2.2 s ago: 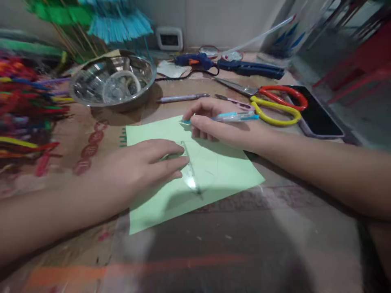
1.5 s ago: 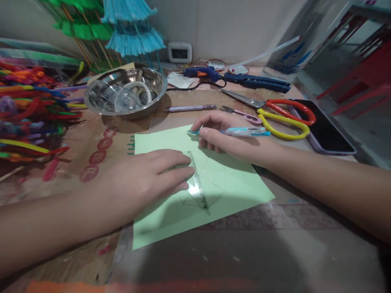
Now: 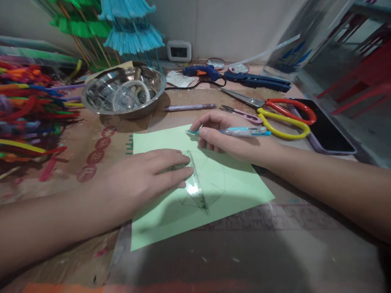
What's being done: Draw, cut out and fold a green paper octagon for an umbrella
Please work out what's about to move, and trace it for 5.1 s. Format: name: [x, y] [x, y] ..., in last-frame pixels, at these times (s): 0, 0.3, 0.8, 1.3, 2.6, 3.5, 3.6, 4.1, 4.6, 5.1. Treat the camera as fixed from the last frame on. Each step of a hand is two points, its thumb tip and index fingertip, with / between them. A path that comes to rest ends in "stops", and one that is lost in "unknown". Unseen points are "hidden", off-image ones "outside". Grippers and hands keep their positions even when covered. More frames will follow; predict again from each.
left hand: [169, 180]/[192, 173] [171, 179]/[194, 173] [169, 181]/[191, 176] [169, 183]/[192, 180] stops

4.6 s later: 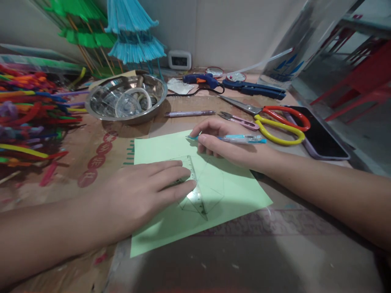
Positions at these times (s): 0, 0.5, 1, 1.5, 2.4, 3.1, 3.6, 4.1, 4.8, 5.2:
clear triangular ruler: [191, 185] [191, 185] [191, 185] [191, 185] [158, 191] [158, 190] [158, 187] [155, 182] [156, 174] [157, 169]
blue and clear pen: [227, 138] [228, 138] [229, 137] [230, 137] hidden [253, 124] [252, 126] [249, 131] [209, 124] [215, 101]
left hand: [169, 192]/[191, 186] [168, 191]/[191, 185] [169, 191]/[190, 186] [169, 191]/[191, 184] [173, 169]/[172, 135] [174, 169]/[172, 151] [172, 177]/[173, 151] [167, 168]/[168, 143] unknown
right hand: [195, 136]/[192, 139] [194, 137]/[192, 139] [195, 137]/[192, 138] [196, 137]/[192, 138] [210, 116]/[209, 117] [205, 119]/[202, 120] [205, 122]/[202, 121] [207, 127]/[203, 121] [217, 116]/[208, 110] [229, 107]/[226, 107]

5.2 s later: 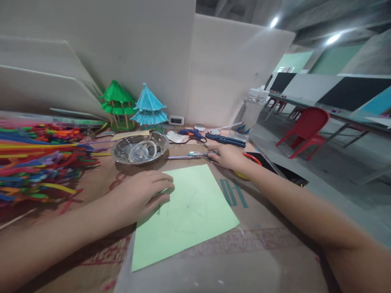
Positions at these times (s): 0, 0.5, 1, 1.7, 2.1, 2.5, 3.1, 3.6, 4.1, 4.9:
clear triangular ruler: [158, 201] [156, 197] [155, 194] [172, 197] [175, 205] [180, 206] [185, 194] [183, 202] stops
blue and clear pen: [199, 154] [189, 154] [189, 154] [197, 148] [196, 168] [206, 165] [202, 164] stops
purple pen: [185, 157] [185, 157] [209, 171] [188, 169] stops
left hand: [168, 193]/[171, 190] [169, 194]/[173, 191] [155, 199]/[159, 180] [177, 214]/[181, 201] [181, 212]/[180, 199] [186, 213]/[184, 200] [175, 194]/[174, 191] [178, 203]/[175, 202] [178, 200]/[176, 203] [175, 201]/[181, 198]
right hand: [210, 153]/[208, 152] [192, 159]/[191, 160] [209, 158]/[203, 157] [204, 152]/[202, 151] [192, 165]/[187, 167] [199, 157]/[194, 163] [191, 154]/[191, 163] stops

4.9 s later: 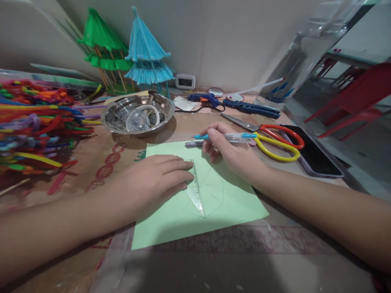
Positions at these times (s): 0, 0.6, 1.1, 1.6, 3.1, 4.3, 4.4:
clear triangular ruler: [192, 186] [193, 186] [192, 186] [192, 190] [193, 190] [194, 197] [193, 197]
left hand: [182, 183]/[190, 179] [178, 183]/[193, 178] [178, 182]/[193, 178] [174, 185]/[194, 184] [175, 186]/[194, 183] [192, 177]/[194, 175] [191, 180]/[194, 175]

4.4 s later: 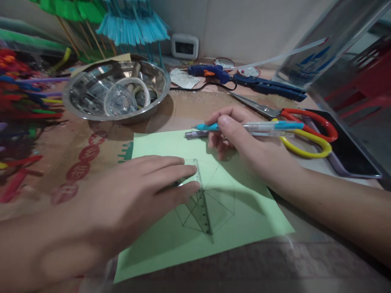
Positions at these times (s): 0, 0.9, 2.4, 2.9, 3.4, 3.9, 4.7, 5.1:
light green paper sheet: [197, 197] [197, 197] [197, 197] [197, 197] [197, 197] [203, 188] [215, 214] [215, 214]
clear triangular ruler: [195, 197] [194, 193] [192, 194] [184, 193] [181, 184] [181, 184] [183, 192] [185, 193]
blue and clear pen: [247, 127] [275, 138] [264, 142] [260, 142] [269, 148] [242, 129] [281, 140] [289, 141]
purple pen: [204, 133] [204, 133] [204, 133] [204, 133] [204, 133] [221, 116] [218, 110] [218, 110]
left hand: [194, 185]/[196, 173] [171, 191]/[197, 189] [172, 199]/[195, 195] [173, 190]/[174, 172] [150, 148]/[164, 132] [170, 147]/[180, 137] [184, 204]/[191, 183] [186, 203]/[190, 181]
right hand: [212, 110]/[209, 128] [204, 123]/[219, 135] [199, 150]/[218, 154] [199, 150]/[216, 153] [202, 136]/[204, 139] [231, 119]/[226, 120] [208, 169]/[232, 171] [208, 167]/[232, 171]

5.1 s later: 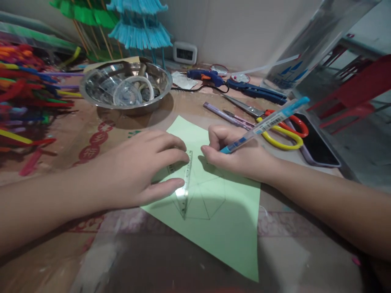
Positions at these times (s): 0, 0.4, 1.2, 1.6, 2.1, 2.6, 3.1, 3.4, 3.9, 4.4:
light green paper sheet: [206, 191] [206, 191] [206, 191] [207, 192] [204, 173] [206, 179] [210, 183] [208, 182] [205, 186] [205, 186]
clear triangular ruler: [181, 177] [180, 177] [182, 175] [183, 175] [179, 150] [183, 175] [195, 178] [196, 183] [189, 179] [190, 181]
blue and clear pen: [261, 128] [261, 127] [216, 150] [228, 150] [233, 143] [231, 152] [234, 150] [229, 154] [238, 145] [263, 130]
left hand: [183, 180]/[186, 165] [182, 179]/[185, 165] [184, 179]/[186, 165] [183, 178]/[187, 160] [180, 161]/[186, 154] [185, 181]/[175, 162] [186, 176]/[183, 165] [184, 180]/[187, 177] [186, 181]/[178, 177] [187, 184]/[183, 177]
right hand: [201, 151]/[220, 153] [200, 148]/[219, 151] [196, 144]/[198, 129] [205, 138]/[210, 128] [214, 128]/[218, 121] [213, 133]/[215, 127] [210, 135]/[213, 128] [211, 135]/[212, 130] [208, 120]/[216, 119] [198, 125]/[195, 151]

